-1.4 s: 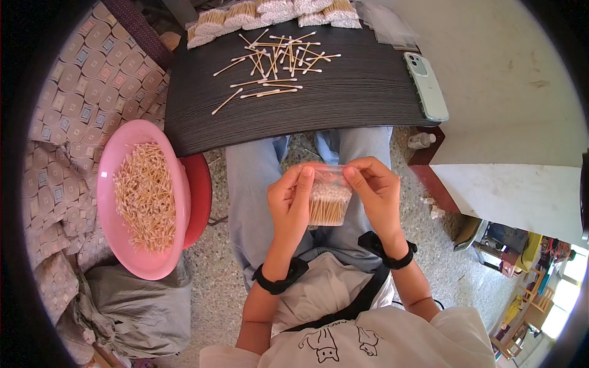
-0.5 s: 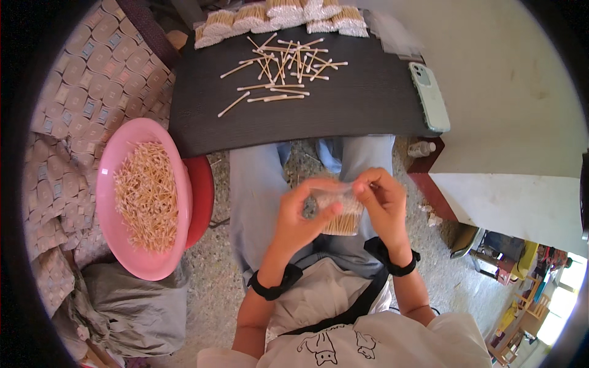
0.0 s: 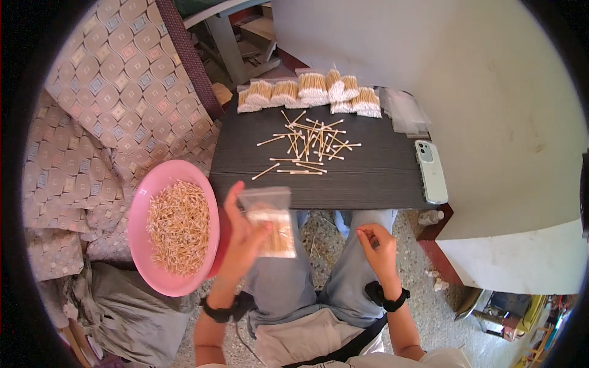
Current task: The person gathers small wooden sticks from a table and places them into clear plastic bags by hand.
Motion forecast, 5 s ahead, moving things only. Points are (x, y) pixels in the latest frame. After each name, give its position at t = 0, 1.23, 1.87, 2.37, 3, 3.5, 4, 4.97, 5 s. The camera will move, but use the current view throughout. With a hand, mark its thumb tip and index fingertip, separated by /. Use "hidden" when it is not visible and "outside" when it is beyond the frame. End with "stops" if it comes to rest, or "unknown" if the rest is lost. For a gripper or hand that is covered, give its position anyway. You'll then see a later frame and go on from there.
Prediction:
clear bag filled with cotton swabs: (271, 226) (244, 77) (277, 87) (271, 85) stops
left hand: (268, 218)/(238, 183) (246, 77)/(229, 63) (274, 83)/(267, 74) (308, 165)/(318, 154) (266, 367)/(266, 366) (269, 366)/(271, 363) (270, 359)/(273, 357) (267, 343)/(273, 347) (267, 339)/(274, 343)
right hand: (360, 232)/(361, 229) (365, 234)/(367, 233) (363, 246)/(364, 246) (362, 257)/(364, 254) (364, 316)/(365, 314) (359, 314)/(360, 313) (359, 313)/(360, 311) (377, 292)/(377, 288) (382, 287)/(382, 282)

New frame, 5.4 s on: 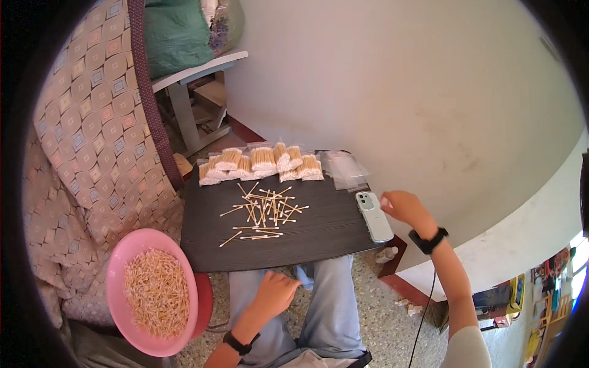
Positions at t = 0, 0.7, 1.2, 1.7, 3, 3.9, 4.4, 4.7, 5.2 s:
empty clear zip bag: hidden (348, 170) (358, 210) (362, 227) (319, 261) (297, 282) (277, 279) (277, 276) (279, 266)
left hand: (294, 288)/(296, 283) (294, 302)/(297, 300) outside outside (296, 268)/(281, 242) (285, 280)/(287, 278) (261, 276)/(266, 273) (256, 275)/(261, 272) (260, 270)/(264, 268)
right hand: (382, 209)/(385, 202) (361, 168)/(361, 167) (369, 217)/(370, 215) (368, 234)/(369, 232) (344, 257)/(337, 260) outside outside outside (311, 362)/outside

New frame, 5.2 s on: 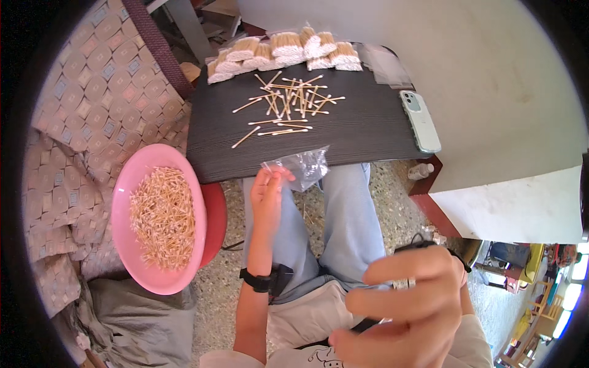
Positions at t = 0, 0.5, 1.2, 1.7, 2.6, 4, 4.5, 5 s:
empty clear zip bag: (300, 168) (302, 166) (301, 170) (304, 169) (307, 174) (334, 163) (344, 157) (344, 169)
left hand: (277, 174)/(282, 171) (279, 172)/(284, 169) (273, 182)/(279, 178) (278, 178)/(285, 171) (275, 180)/(281, 173) (311, 164)/(316, 159) (328, 176)/(325, 175) (328, 179)/(328, 185)
right hand: (344, 317)/(331, 333) outside outside (346, 231)/(338, 221) (333, 199)/(333, 191) (346, 173)/(350, 136) (330, 176)/(335, 169) (337, 172)/(344, 174)

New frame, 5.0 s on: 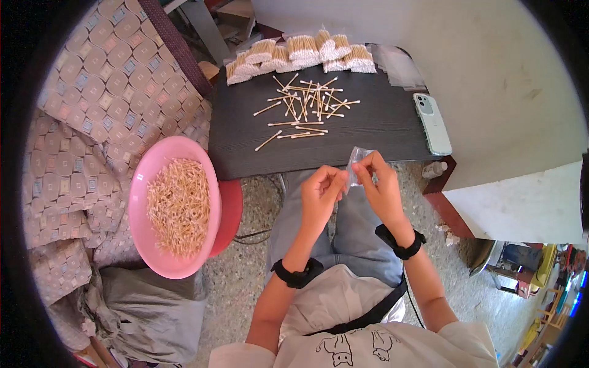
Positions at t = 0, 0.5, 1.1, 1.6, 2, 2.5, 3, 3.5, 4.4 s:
empty clear zip bag: (360, 166) (367, 153) (358, 154) (358, 157) (354, 164) (361, 137) (387, 125) stops
left hand: (344, 173)/(344, 179) (354, 181)/(347, 164) (347, 178)/(348, 165) (349, 184)/(346, 165) (341, 175)/(338, 162) (350, 164)/(340, 148) (315, 273)/(313, 265) (301, 291)/(293, 290) (283, 236)/(277, 249)
right hand: (353, 167)/(360, 169) (354, 176)/(361, 174) (354, 182)/(359, 171) (360, 188)/(357, 180) (373, 175)/(372, 166) (372, 160)/(377, 152) (402, 153)/(408, 144) (368, 289)/(371, 281) (373, 233)/(377, 233)

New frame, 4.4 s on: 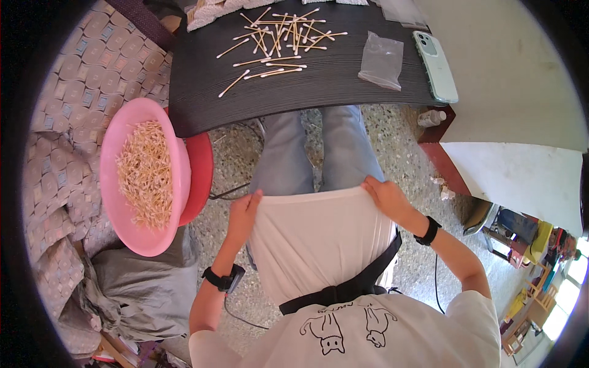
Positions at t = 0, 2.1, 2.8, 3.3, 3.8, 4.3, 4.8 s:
left hand: (263, 193)/(258, 207) (313, 304)/(312, 286) (318, 301)/(321, 281) (306, 289)/(319, 266) (308, 265)/(317, 249) (314, 256)/(318, 242) (318, 267)/(327, 246)
right hand: (363, 186)/(368, 185) (369, 292)/(358, 275) (366, 295)/(345, 274) (365, 276)/(346, 257) (356, 265)/(339, 243) (355, 258)/(340, 237) (354, 268)/(335, 246)

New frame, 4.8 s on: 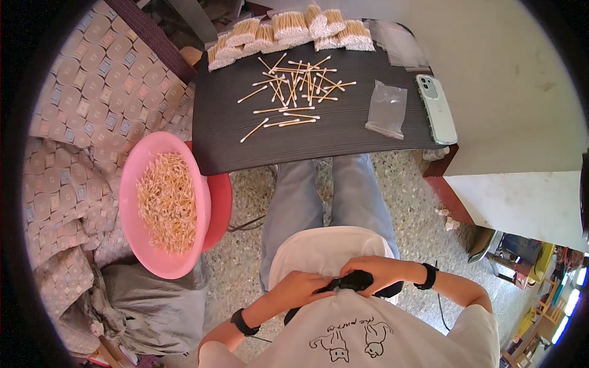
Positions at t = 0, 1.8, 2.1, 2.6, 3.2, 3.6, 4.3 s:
small bunch of cotton swabs: (293, 119) (289, 123) (292, 124) (291, 122) (289, 124) (295, 130) (297, 130)
left hand: (326, 294)/(335, 276) (285, 129)/(286, 112) (283, 127)/(289, 117) (274, 120)/(278, 116) (283, 123)/(284, 120) (297, 132)/(296, 123) (274, 110)/(283, 99)
right hand: (360, 296)/(343, 276) (306, 126)/(296, 114) (310, 126)/(302, 118) (310, 125)/(303, 118) (307, 131)/(297, 126) (310, 127)/(301, 118) (309, 114)/(301, 100)

